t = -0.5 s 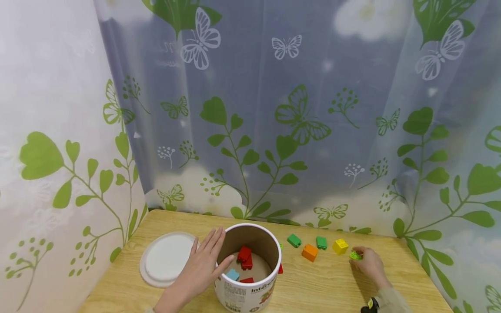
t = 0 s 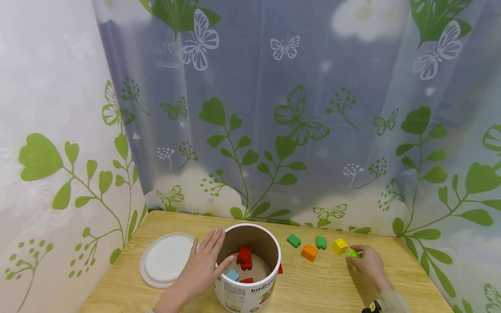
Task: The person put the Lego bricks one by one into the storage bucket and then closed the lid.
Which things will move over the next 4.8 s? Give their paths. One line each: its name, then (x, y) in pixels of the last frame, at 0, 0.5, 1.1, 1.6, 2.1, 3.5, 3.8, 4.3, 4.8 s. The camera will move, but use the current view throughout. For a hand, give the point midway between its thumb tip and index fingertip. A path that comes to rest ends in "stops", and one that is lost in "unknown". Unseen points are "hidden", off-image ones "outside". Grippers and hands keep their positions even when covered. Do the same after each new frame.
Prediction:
lime green Lego brick: (353, 254) (351, 246) (340, 238) (326, 232) (306, 228) (252, 242) (251, 248) (257, 277) (257, 277)
right hand: (345, 247) (343, 241) (332, 233) (320, 229) (299, 223) (248, 238) (249, 244) (249, 244) (260, 224)

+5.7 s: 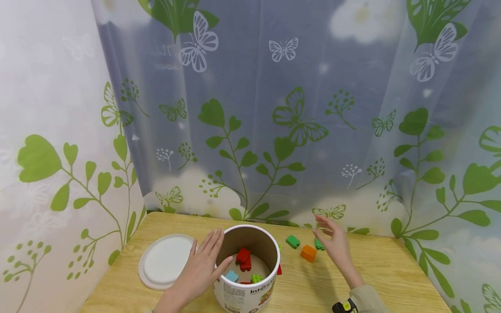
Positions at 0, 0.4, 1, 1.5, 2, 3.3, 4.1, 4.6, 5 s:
yellow Lego brick: (338, 247) (338, 247) (338, 245) (338, 245) (338, 237) (313, 218) (287, 216) (266, 227) (254, 239)
right hand: (310, 219) (328, 222) (333, 234) (334, 240) (333, 233) (308, 214) (283, 213) (264, 223) (252, 233)

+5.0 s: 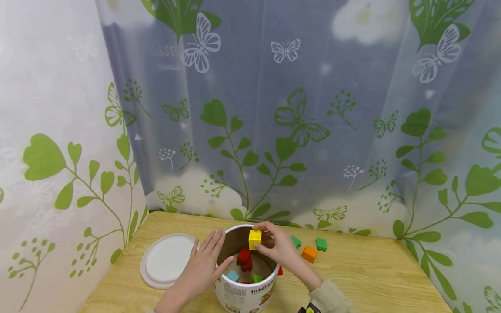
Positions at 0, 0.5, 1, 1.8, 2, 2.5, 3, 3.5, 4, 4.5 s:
yellow Lego brick: (255, 239) (252, 247) (244, 275) stops
right hand: (253, 233) (250, 241) (249, 242) (262, 225) (270, 223) (301, 217) (315, 222) (316, 235) (315, 240) (317, 239)

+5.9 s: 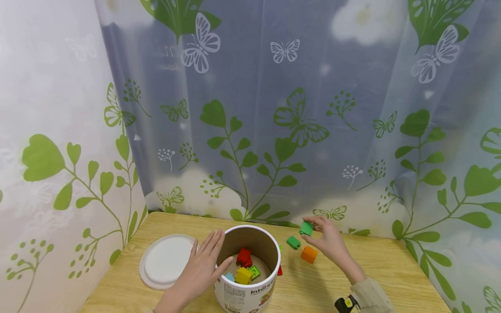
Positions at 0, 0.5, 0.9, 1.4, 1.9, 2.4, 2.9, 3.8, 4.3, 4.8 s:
green Lego brick: (306, 229) (292, 226) (278, 226) (260, 235) (247, 244) (242, 254) stops
right hand: (299, 224) (286, 222) (273, 223) (256, 231) (244, 239) (239, 240) (252, 228) (284, 219) (295, 227) (303, 239)

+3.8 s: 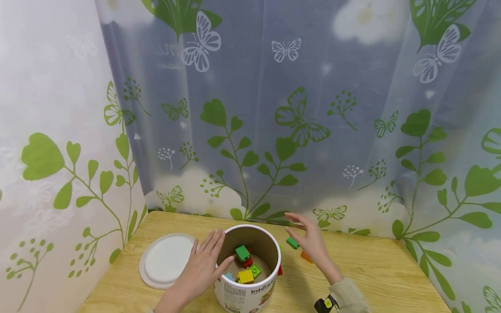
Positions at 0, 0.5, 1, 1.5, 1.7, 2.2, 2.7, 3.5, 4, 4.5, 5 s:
orange Lego brick: (306, 257) (306, 257) (306, 257) (309, 251) (308, 252) (308, 243) (303, 233) (283, 226) (263, 230) (250, 237) (240, 241)
right hand: (284, 219) (296, 227) (303, 239) (304, 245) (305, 247) (304, 238) (299, 230) (280, 222) (261, 226) (248, 232) (240, 235)

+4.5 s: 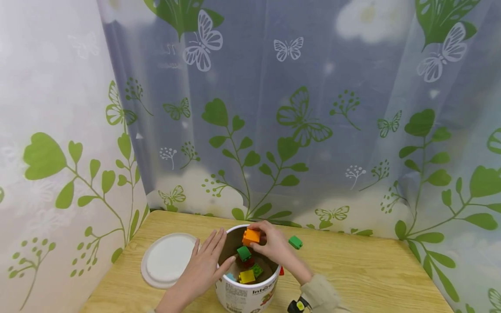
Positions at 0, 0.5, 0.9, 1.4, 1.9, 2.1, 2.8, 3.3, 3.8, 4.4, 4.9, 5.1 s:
orange Lego brick: (251, 237) (241, 241) (236, 266) stops
green Lego brick: (295, 242) (295, 242) (295, 242) (295, 242) (295, 242) (295, 242) (295, 240) (295, 242) (299, 237) (298, 230) (295, 228) (292, 227)
right hand: (250, 232) (242, 235) (248, 226) (268, 217) (284, 217) (287, 219) (293, 233) (293, 238) (298, 233) (296, 226) (293, 224) (290, 224)

